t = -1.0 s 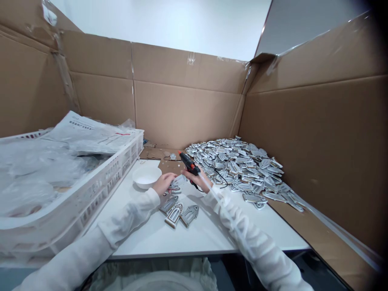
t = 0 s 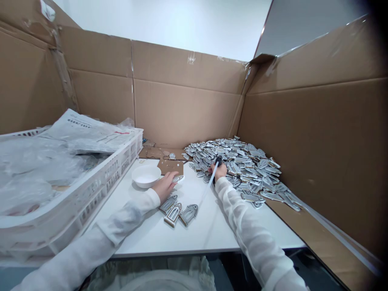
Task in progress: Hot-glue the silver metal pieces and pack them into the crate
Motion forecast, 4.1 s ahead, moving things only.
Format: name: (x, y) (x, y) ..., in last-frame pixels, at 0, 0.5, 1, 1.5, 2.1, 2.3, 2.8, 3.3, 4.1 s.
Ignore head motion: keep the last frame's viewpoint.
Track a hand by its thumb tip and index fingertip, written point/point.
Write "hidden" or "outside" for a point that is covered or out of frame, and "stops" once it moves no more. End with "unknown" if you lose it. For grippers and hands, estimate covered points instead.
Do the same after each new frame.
black and orange hot glue gun: (205, 161) (188, 163) (185, 165) (187, 165) (188, 166) (189, 165) (188, 164) (183, 167) (184, 168)
silver arched metal piece: (176, 179) (174, 173) (176, 177) (177, 174) (176, 173) (177, 173) (168, 165) stops
left hand: (175, 182)/(179, 175) (173, 168)/(175, 170) (151, 180)/(149, 178) (167, 168)/(167, 178) (175, 173)/(168, 185) (176, 173)/(165, 180) (172, 166)/(171, 170) (171, 166)/(167, 172) (171, 167)/(168, 172)

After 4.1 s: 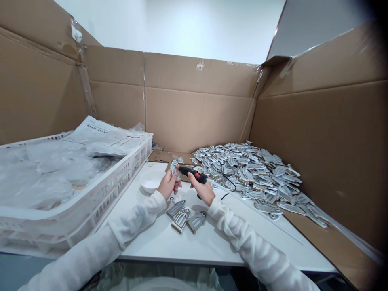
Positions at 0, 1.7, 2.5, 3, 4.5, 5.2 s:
black and orange hot glue gun: (192, 173) (201, 168) (191, 175) (191, 175) (193, 170) (230, 165)
right hand: (189, 173)/(190, 183) (200, 166)/(195, 176) (188, 175)/(187, 181) (188, 174)/(190, 184) (189, 174)/(189, 182) (224, 168)/(227, 170)

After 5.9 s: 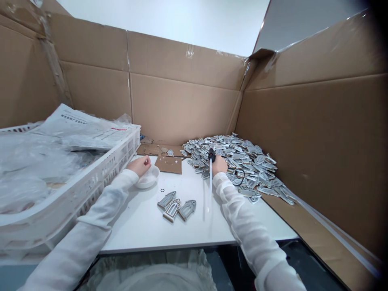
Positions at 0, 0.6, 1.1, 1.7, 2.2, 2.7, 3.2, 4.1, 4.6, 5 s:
black and orange hot glue gun: (205, 157) (189, 158) (192, 156) (190, 159) (189, 160) (180, 166) stops
silver arched metal piece: (167, 200) (167, 200) (167, 200) (172, 195) (173, 168) (169, 171) (170, 170) (165, 165) stops
left hand: (150, 165)/(149, 166) (174, 162)/(168, 164) (175, 194)/(168, 193) (178, 196)/(169, 193) (176, 173)/(169, 167) (174, 175)/(171, 165) (175, 173)/(171, 164) (169, 164)/(162, 162) stops

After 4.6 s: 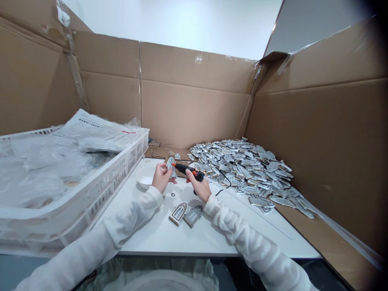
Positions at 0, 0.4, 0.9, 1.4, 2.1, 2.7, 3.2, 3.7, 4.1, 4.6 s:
black and orange hot glue gun: (189, 171) (190, 171) (190, 171) (189, 171) (195, 167) (201, 163) (198, 164) (197, 165) (196, 165) (190, 172)
left hand: (174, 168)/(167, 166) (175, 167)/(167, 167) (176, 168)/(167, 167) (175, 168)/(167, 167) (177, 168)/(173, 163) (178, 170)/(176, 168) (175, 166)/(172, 168) (173, 165)/(172, 164) (172, 165)/(171, 169) (174, 170)/(174, 168)

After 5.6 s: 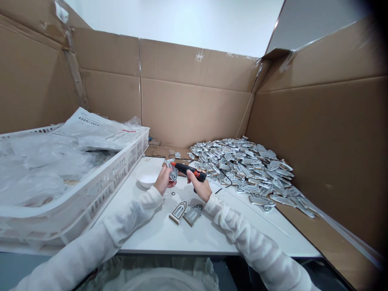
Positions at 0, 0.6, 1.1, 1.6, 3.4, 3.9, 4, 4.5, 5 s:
black and orange hot glue gun: (190, 171) (190, 171) (190, 171) hidden hidden (228, 160) (228, 160) (206, 156) (196, 162)
silver arched metal piece: (178, 212) (178, 212) (178, 212) (178, 212) (178, 212) (179, 210) (179, 210) (180, 183) (181, 173)
left hand: (174, 169)/(174, 167) (174, 167)/(174, 167) (174, 168)/(174, 166) (176, 168)/(178, 167) (188, 187)/(189, 189) (189, 207)/(189, 201) (188, 207)/(189, 201) (184, 177)/(184, 173) (170, 170)/(172, 168)

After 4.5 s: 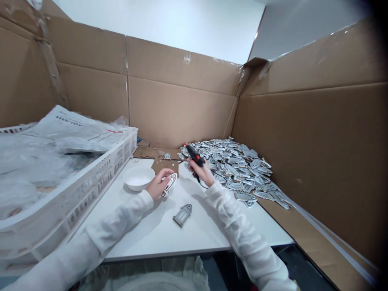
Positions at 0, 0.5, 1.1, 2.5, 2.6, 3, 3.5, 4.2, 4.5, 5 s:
black and orange hot glue gun: (195, 156) (185, 162) (185, 163) (187, 164) (185, 164) (186, 165) (180, 169) stops
silver arched metal piece: (169, 184) (170, 174) (171, 175) (172, 172) (172, 172) (171, 173) (162, 165) stops
left hand: (174, 178)/(174, 174) (159, 172)/(161, 170) (147, 181)/(145, 177) (167, 172)/(162, 174) (167, 172)/(163, 172) (170, 173)/(169, 179) (165, 166)/(163, 170) stops
right hand: (190, 160)/(190, 163) (179, 168)/(180, 173) (178, 167)/(181, 174) (178, 167)/(178, 173) (178, 167)/(178, 173) (179, 166)/(181, 177) (177, 170)/(178, 180) (177, 170)/(180, 181) stops

